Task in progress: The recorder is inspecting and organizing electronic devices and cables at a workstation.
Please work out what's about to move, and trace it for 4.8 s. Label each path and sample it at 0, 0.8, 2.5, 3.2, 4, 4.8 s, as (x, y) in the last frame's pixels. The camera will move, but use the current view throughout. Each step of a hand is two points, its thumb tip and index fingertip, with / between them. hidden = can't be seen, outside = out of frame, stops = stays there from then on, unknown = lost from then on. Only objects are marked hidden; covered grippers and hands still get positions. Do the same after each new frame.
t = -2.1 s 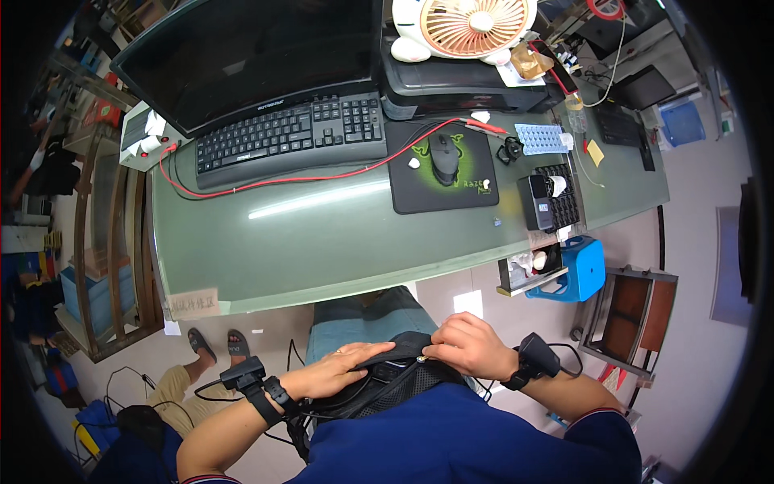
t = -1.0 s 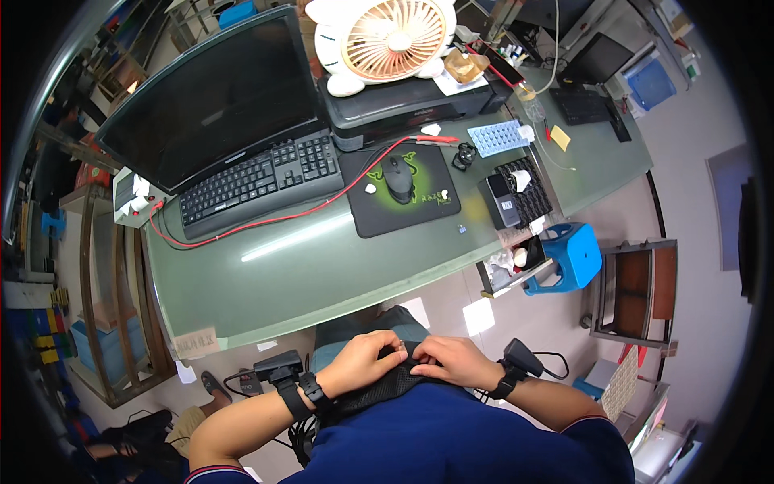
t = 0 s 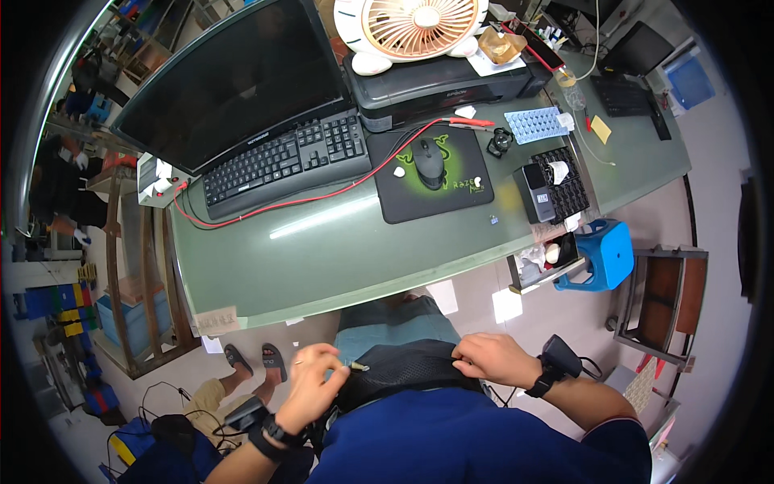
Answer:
left hand: (344, 377)/(337, 379) (347, 430)/(313, 395) unknown
right hand: (461, 371)/(468, 358) (491, 391)/(491, 366) unknown

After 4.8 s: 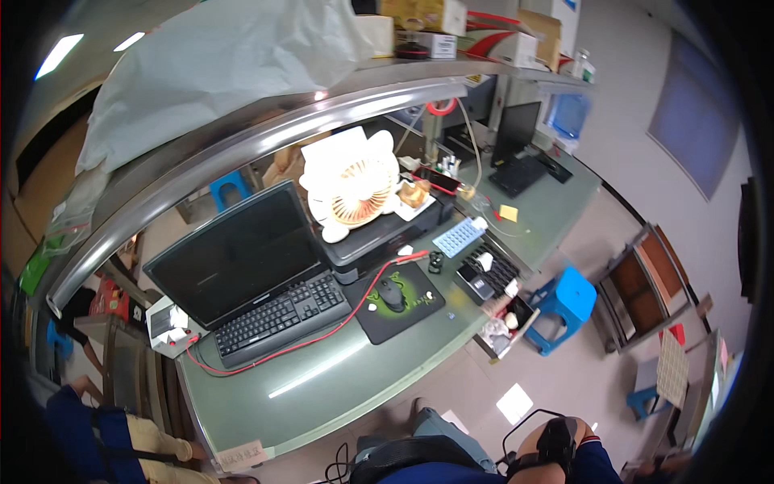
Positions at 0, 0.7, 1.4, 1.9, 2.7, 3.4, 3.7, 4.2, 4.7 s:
right hand: outside (536, 302)/(537, 291) (468, 305)/(476, 276) (497, 293)/(485, 268) (499, 301)/(486, 272) (497, 304)/(485, 274) (495, 304)/(482, 275) (489, 305)/(479, 277) (488, 303)/(478, 274)

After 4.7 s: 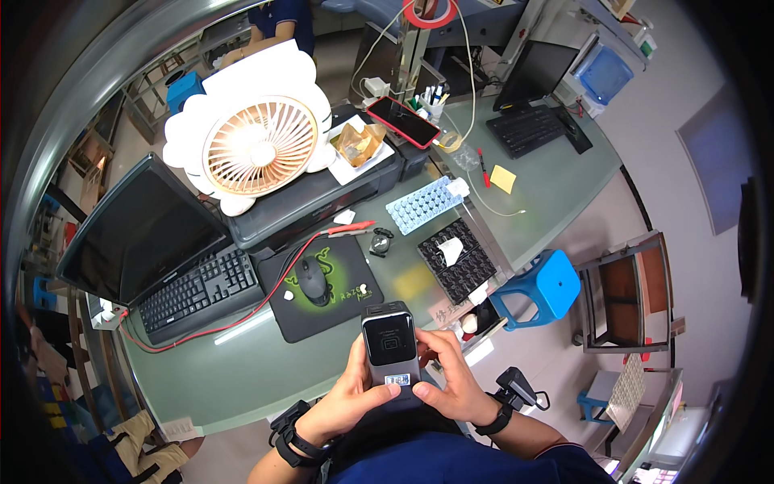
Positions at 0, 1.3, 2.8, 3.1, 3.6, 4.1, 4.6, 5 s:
black and gray power bank: (392, 348) (401, 360) (371, 347) hidden hidden hidden hidden hidden
metal desk drawer: (475, 323) (475, 323) (449, 324) (458, 311) hidden hidden hidden hidden
left hand: (401, 388)/(386, 326) (402, 395)/(397, 336) (354, 362)/(361, 340) (399, 344)/(407, 329) (459, 342)/(453, 338) (569, 350)/(559, 349) (625, 379)/(617, 378) (646, 405)/(640, 405)
right hand: (412, 390)/(417, 328) (418, 398)/(427, 335) (429, 343)/(431, 333) (410, 323)/(409, 316) (483, 355)/(463, 344) (568, 413)/(558, 402) (601, 442)/(597, 433) (606, 464)/(602, 459)

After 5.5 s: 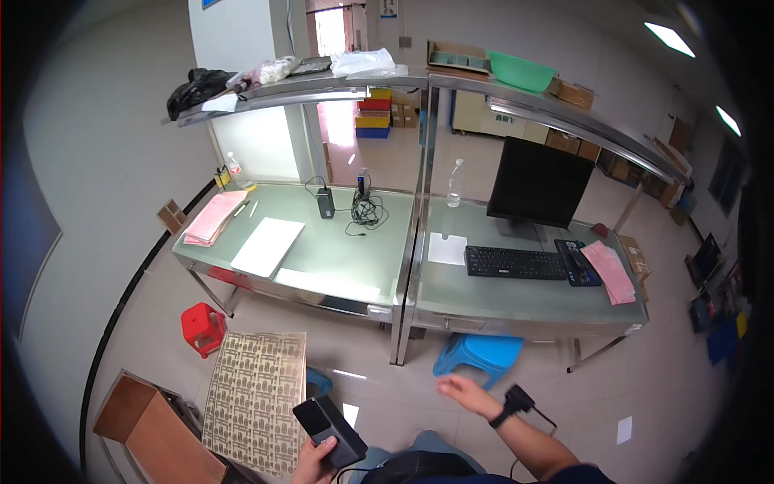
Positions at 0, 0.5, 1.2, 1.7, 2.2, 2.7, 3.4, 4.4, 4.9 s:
black and gray power bank: (329, 430) (312, 282) (309, 219) (339, 205) (341, 200) (350, 205) (354, 212) (363, 217) (384, 218)
black charging cable: (366, 215) (366, 215) (364, 185) (370, 175) (367, 170) (367, 166) (366, 167) (368, 172) (378, 195)
left hand: (331, 440)/(331, 421) (317, 303)/(316, 299) (314, 241)/(314, 242) (338, 224)/(343, 228) (337, 220)/(350, 224) (357, 239)/(351, 222) (359, 245)/(353, 228) (371, 247)/(363, 235) (393, 246)/(388, 242)
right hand: (441, 387)/(436, 382) (376, 258)/(375, 251) (394, 232)/(395, 227) (377, 211)/(371, 213) (361, 211)/(360, 211) (370, 205)/(368, 205) (369, 207)/(371, 207) (371, 213)/(372, 208) (389, 238)/(390, 232)

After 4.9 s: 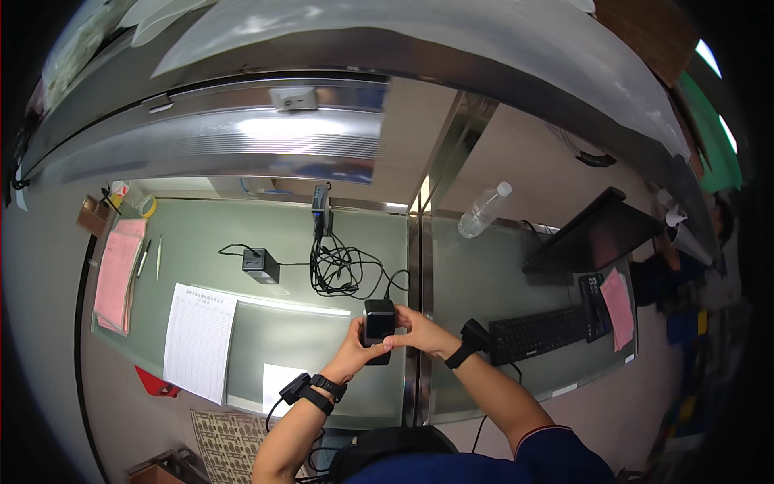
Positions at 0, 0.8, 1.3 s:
black and gray power bank: (379, 329) (391, 265) (387, 268)
black charging cable: (360, 271) (351, 256) (342, 265)
left hand: (390, 346)/(375, 321) (322, 389)/(322, 375) outside
right hand: (385, 342)/(380, 311) (390, 282)/(399, 250) (427, 389)/(423, 383)

